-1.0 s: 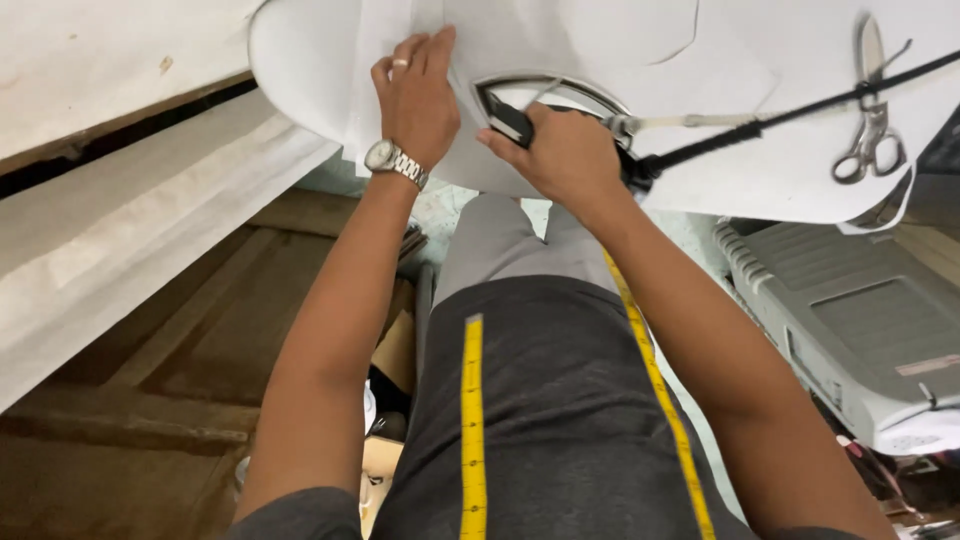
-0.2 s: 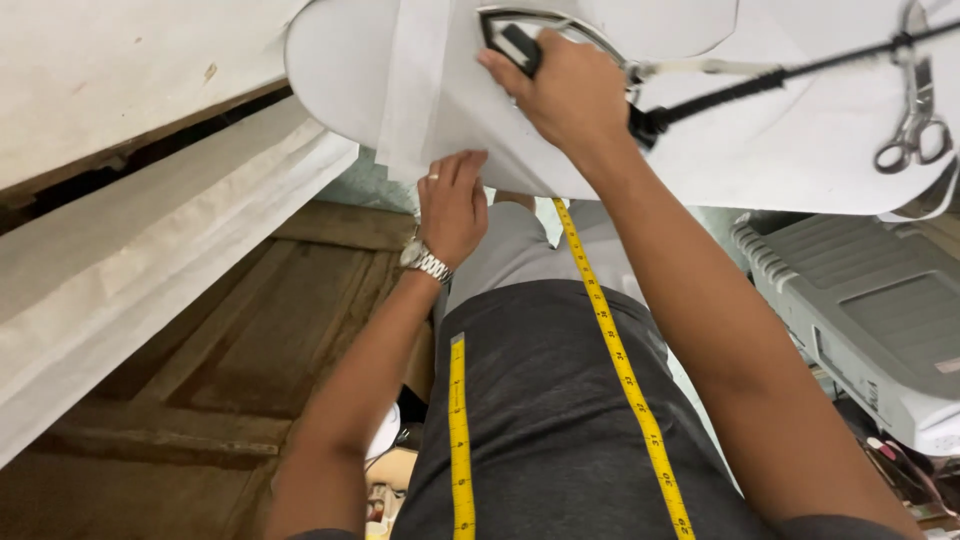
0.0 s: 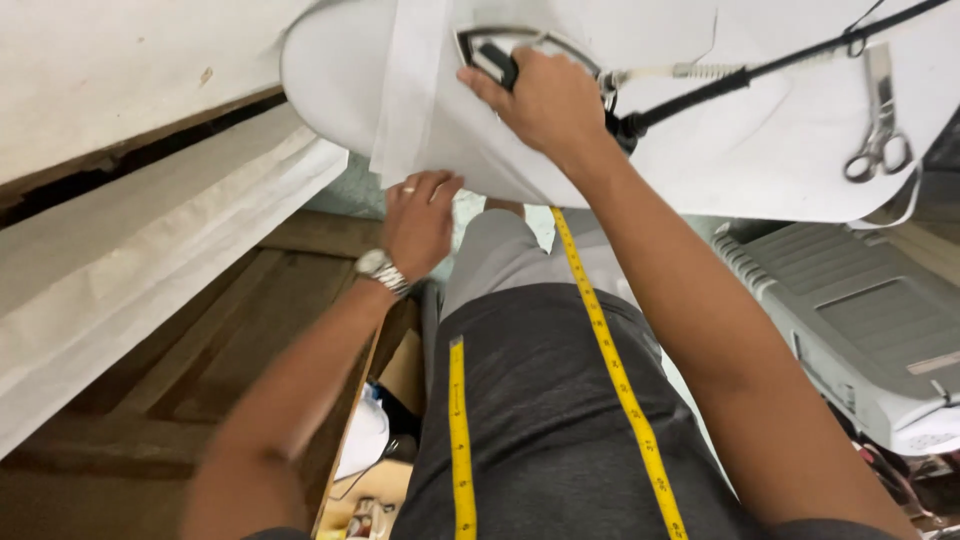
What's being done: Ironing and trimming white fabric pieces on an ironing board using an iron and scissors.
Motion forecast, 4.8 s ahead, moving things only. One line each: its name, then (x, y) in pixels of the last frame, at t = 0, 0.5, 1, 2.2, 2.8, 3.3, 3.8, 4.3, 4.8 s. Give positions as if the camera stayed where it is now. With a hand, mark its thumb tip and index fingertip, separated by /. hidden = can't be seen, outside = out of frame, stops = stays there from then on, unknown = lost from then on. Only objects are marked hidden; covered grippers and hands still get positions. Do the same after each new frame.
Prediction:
black and silver steam iron: (540, 81) (559, 100) (569, 57) (598, 157) (624, 168) (637, 173) (639, 173) (637, 172) (633, 166)
left hand: (440, 211)/(462, 179) (437, 162)/(442, 128) (449, 158)/(446, 120) (492, 76)/(503, 36) (500, 74)/(506, 53) (498, 70)/(497, 52) (504, 73)/(503, 57) (506, 72)/(504, 60) (508, 80)/(512, 59)
right hand: (462, 77)/(520, 97) (490, 96)/(545, 112) (495, 42)/(557, 58) (522, 179)/(579, 182) (542, 192)/(576, 184) (552, 191)/(577, 178) (553, 190)/(580, 176) (551, 188)/(581, 177) (546, 187)/(583, 173)

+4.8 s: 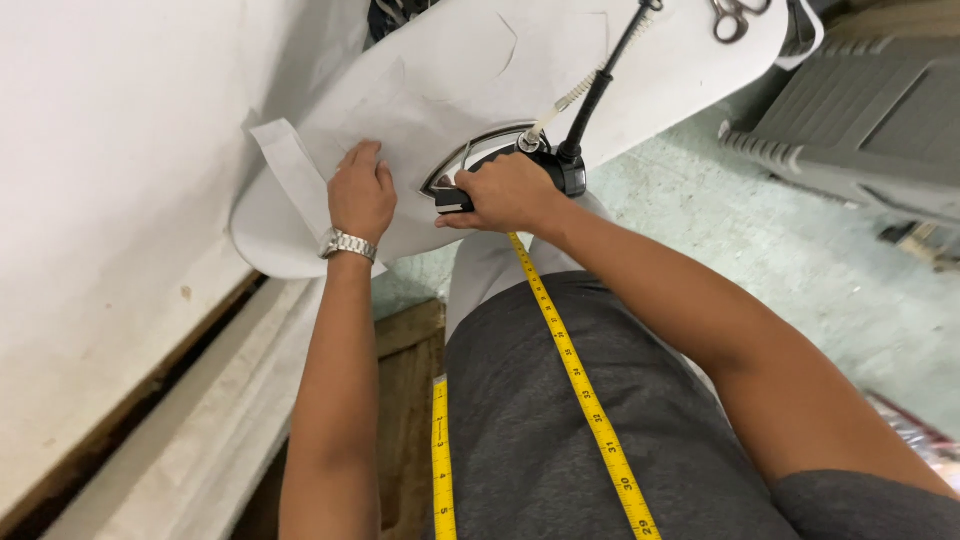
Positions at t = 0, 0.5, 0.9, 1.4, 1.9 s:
black and silver steam iron: (506, 166) (520, 174) (491, 117) (504, 109) (505, 113)
left hand: (381, 163)/(377, 145) (385, 172)/(382, 149) (389, 173)/(380, 134) (375, 162)/(368, 136) (387, 139)/(363, 111)
right hand: (443, 227)/(473, 196) (479, 232)/(522, 199) (439, 160)/(486, 130) (454, 160)/(499, 138) (451, 167)/(502, 139)

